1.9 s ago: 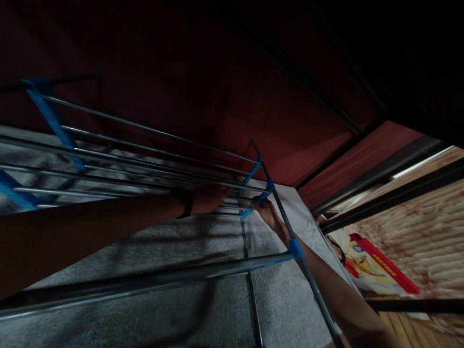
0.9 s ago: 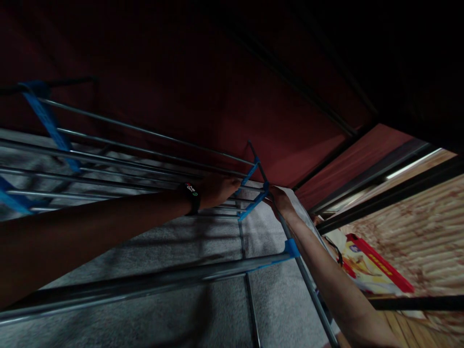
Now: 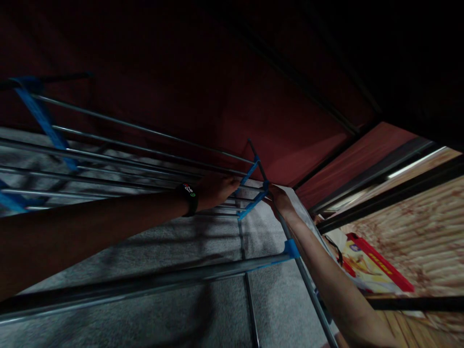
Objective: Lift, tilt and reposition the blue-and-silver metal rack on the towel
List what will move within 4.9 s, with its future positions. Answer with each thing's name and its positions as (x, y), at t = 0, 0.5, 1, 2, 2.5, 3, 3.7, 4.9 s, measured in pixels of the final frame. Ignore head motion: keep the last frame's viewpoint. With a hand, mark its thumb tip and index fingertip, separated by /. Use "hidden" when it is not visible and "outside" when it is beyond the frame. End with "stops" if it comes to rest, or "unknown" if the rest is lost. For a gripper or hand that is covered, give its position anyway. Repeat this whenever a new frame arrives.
blue-and-silver metal rack: (160, 218) (160, 219) (152, 240) (152, 245) (151, 238) (148, 239) (131, 294) (151, 268)
left hand: (230, 188)/(235, 190) (234, 190)/(233, 193) (235, 197)/(238, 185) (224, 190)/(223, 187) (221, 194)/(224, 189) (205, 223)/(226, 203) unknown
right hand: (268, 187)/(267, 188) (266, 186)/(266, 188) (263, 188)/(263, 188) (264, 188)/(265, 188) (265, 188)/(261, 188) (267, 192)/(266, 188) (324, 345)/(305, 300) (96, 314)/(103, 309)

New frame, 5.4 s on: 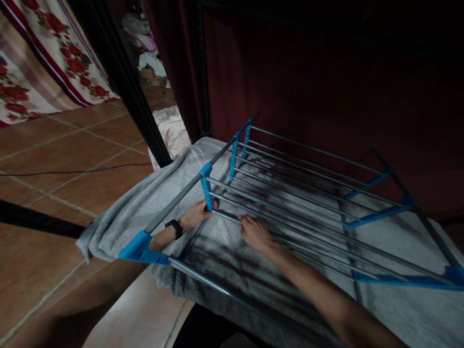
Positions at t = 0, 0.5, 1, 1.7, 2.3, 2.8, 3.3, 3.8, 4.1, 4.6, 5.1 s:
right hand: (242, 226)/(238, 220) (226, 218)/(221, 214) (227, 213)/(223, 208) (226, 212)/(222, 207) (231, 217)/(233, 210) (248, 223)/(250, 224) (249, 224)/(250, 223) (264, 230)/(265, 232) (264, 230)/(265, 233) (264, 231)/(264, 226) (274, 234)/(275, 237)

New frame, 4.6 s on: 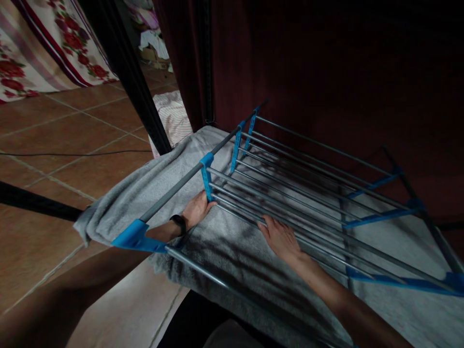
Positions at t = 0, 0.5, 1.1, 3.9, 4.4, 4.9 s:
blue-and-silver metal rack: (290, 220) (287, 218) (288, 217) (274, 197) (309, 216) (309, 216)
right hand: (262, 226)/(263, 221) (272, 229)/(273, 232) (272, 231)/(270, 225) (264, 232)/(261, 227) (348, 325)/(335, 318) (423, 317)/(417, 306)

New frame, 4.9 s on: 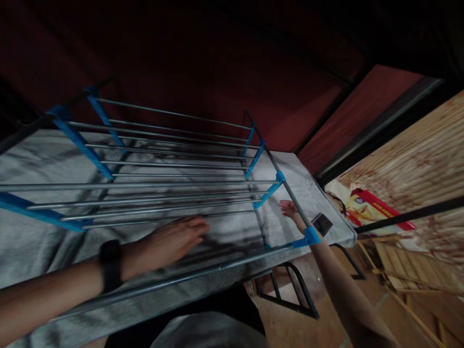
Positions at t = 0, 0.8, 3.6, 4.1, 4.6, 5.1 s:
blue-and-silver metal rack: (185, 186) (187, 187) (183, 198) (181, 196) stops
left hand: (197, 237)/(209, 234) (227, 215)/(235, 214) (217, 218)/(217, 216) unknown
right hand: (282, 209)/(282, 205) (253, 212)/(255, 207) unknown

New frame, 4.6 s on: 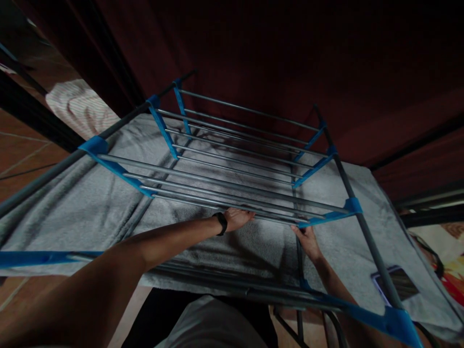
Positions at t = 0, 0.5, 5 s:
left hand: (252, 220)/(252, 216) (250, 220)/(250, 217) (265, 288)/(285, 280)
right hand: (293, 226)/(295, 221) (293, 227)/(296, 222) (349, 286)/(314, 269)

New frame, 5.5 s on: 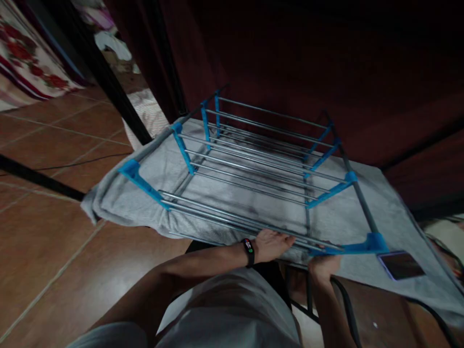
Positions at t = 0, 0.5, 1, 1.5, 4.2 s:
blue-and-silver metal rack: (254, 179) (254, 178) (247, 168) (247, 168) (258, 180)
loose silver metal rod: (228, 248) (241, 258) (231, 247) (231, 253) (263, 224)
left hand: (286, 244)/(294, 241) (264, 268)/(274, 268) (201, 252)/(214, 243) (204, 251)/(211, 247) (214, 212)/(220, 204)

